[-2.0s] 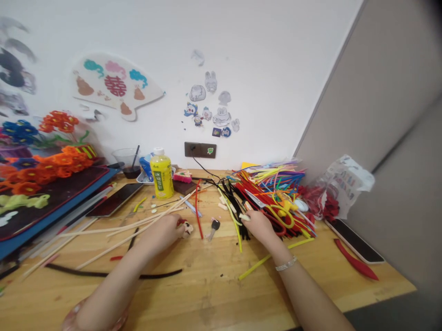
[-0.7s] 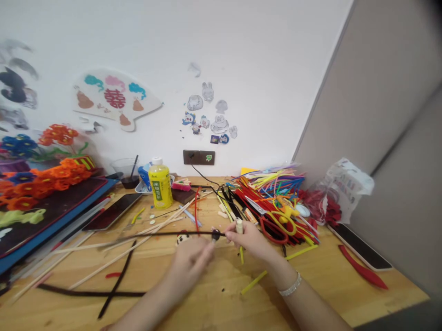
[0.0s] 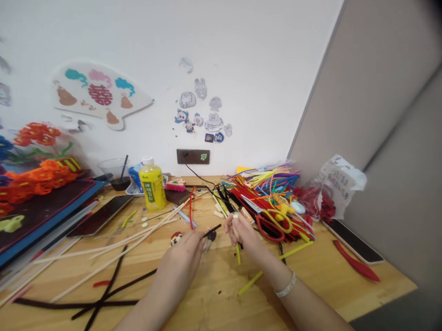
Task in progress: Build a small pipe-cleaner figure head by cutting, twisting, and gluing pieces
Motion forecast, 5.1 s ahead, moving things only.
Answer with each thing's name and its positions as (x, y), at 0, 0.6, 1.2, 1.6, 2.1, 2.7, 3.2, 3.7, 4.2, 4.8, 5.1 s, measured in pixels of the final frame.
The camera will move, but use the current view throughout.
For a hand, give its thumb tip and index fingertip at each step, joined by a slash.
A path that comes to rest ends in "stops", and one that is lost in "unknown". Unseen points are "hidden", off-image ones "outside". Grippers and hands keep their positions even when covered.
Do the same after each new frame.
white lighter: (235, 219) (228, 232) (229, 230) (227, 231) (227, 231) (227, 233) (224, 234) (223, 235) (224, 234) (232, 226) (240, 226)
black pipe cleaner: (153, 272) (153, 274) (151, 277) (150, 278) (149, 279) (149, 278) (149, 278) (148, 279) (147, 281) (146, 281) (146, 278)
left hand: (203, 241)/(208, 241) (205, 241)/(208, 247) (205, 239)/(208, 239) (205, 240)/(206, 248) (204, 239)/(205, 243) (206, 239)/(206, 249) (206, 239)/(206, 249) (206, 239)/(205, 249) (208, 240)/(203, 257) (206, 238)/(204, 252) (205, 239)/(204, 249)
right hand: (231, 219)/(227, 225) (227, 229)/(233, 243) (228, 228)/(235, 241) (227, 229)/(233, 242) (226, 231)/(232, 243) (226, 233)/(231, 243) (223, 237)/(232, 246) (223, 239)/(232, 248) (223, 236)/(231, 247) (230, 223)/(234, 236) (225, 228)/(226, 229)

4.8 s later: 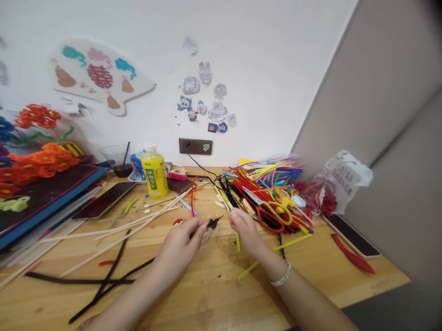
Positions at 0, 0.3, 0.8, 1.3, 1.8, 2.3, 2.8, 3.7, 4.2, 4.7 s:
white lighter: (233, 215) (241, 215) (238, 217) (255, 206) (222, 235) (222, 234) (241, 214) (237, 209) (227, 216) (226, 216)
black pipe cleaner: (148, 262) (149, 260) (146, 248) (176, 205) (154, 193) (143, 200) (149, 210) (153, 252) (156, 256) (158, 255)
left hand: (207, 225)/(204, 238) (206, 226)/(205, 236) (202, 226)/(203, 232) (179, 209)/(177, 212) (165, 197)/(164, 198) (159, 200)/(155, 201) (187, 212)/(189, 239) (205, 228)/(207, 226) (209, 232)/(211, 230) (209, 233)/(211, 231)
right hand: (231, 213)/(234, 225) (226, 217)/(227, 218) (226, 218)/(226, 222) (241, 203)/(242, 207) (206, 241)/(203, 234) (203, 250)/(205, 244) (224, 218)/(225, 217) (236, 207)/(228, 215) (227, 215)/(229, 230) (227, 216)/(231, 230)

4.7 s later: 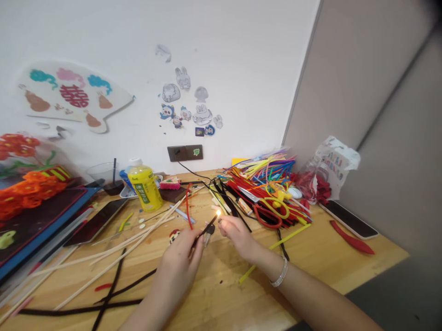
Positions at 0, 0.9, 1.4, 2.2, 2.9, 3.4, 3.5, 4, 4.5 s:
black pipe cleaner: (152, 272) (152, 274) (151, 279) (144, 270) (138, 269) (137, 269) (137, 270) (138, 269) (149, 268)
left hand: (205, 241)/(207, 238) (201, 237)/(200, 252) (206, 235)/(204, 248) (199, 239)/(200, 240) (199, 243)/(201, 237) (199, 242)/(201, 237) (199, 243)/(201, 236) (201, 241)/(201, 241) (201, 238)/(203, 246)

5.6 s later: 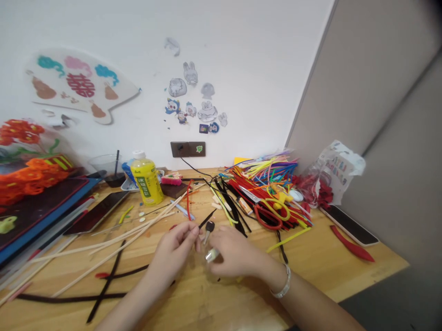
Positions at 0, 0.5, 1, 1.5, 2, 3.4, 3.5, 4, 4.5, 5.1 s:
black pipe cleaner: (144, 268) (143, 267) (140, 266) (134, 268) (130, 265) (108, 274) (108, 274) (111, 274) (97, 279) (97, 279)
red and yellow scissors: (266, 207) (266, 207) (260, 203) (229, 205) (226, 219) (215, 237) (215, 237) (215, 237) (216, 237) (244, 209)
left hand: (201, 228)/(199, 244) (197, 226)/(196, 239) (194, 223)/(194, 230) (187, 221)/(190, 227) (183, 220)/(188, 222) (175, 232)/(172, 241) (175, 231)/(173, 241) (176, 231)/(176, 241) (175, 226)/(173, 235) (190, 220)/(188, 226)
right hand: (211, 265)/(211, 256) (211, 269)/(211, 256) (265, 210)/(266, 196) (240, 214)/(231, 197) (226, 238)/(223, 213) (219, 243)/(210, 226) (217, 243)/(210, 225) (217, 244)/(210, 224) (218, 242)/(216, 228) (242, 209)/(240, 206)

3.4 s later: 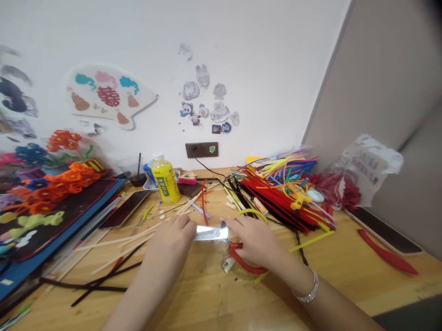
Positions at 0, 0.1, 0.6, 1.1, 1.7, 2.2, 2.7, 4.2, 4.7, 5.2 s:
black pipe cleaner: (136, 265) (136, 265) (138, 265) (126, 268) stops
red and yellow scissors: (231, 236) (232, 236) (231, 236) (231, 236) (259, 209) (262, 211) stops
left hand: (193, 229)/(190, 238) (193, 229)/(191, 238) (193, 229)/(194, 239) (193, 224)/(191, 232) (206, 219)/(205, 224) (226, 233)/(225, 240) (216, 228)/(215, 239) (197, 237)/(205, 230) stops
right hand: (235, 242)/(226, 225) (233, 242)/(225, 223) (233, 243)/(225, 223) (234, 241)/(231, 228) (257, 209)/(254, 206) (228, 229)/(226, 233) (225, 229)/(226, 235) (200, 234)/(201, 237) (202, 232)/(205, 238) unknown

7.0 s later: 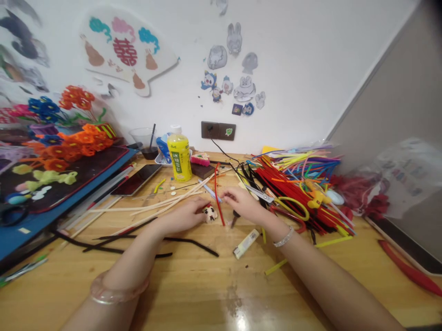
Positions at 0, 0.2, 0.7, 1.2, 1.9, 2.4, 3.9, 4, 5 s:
small pipe-cleaner figure head: (210, 214) (209, 214) (208, 212) (208, 213) (208, 213) (208, 213) (210, 212) (210, 212) (214, 205)
right hand: (225, 199)/(220, 201) (230, 205)/(226, 205) (211, 220)/(216, 218) (214, 217)/(219, 218) (213, 218)/(217, 220) (213, 219)/(218, 222) (214, 219)/(221, 223) (214, 219)/(219, 223) (234, 200)/(233, 203)

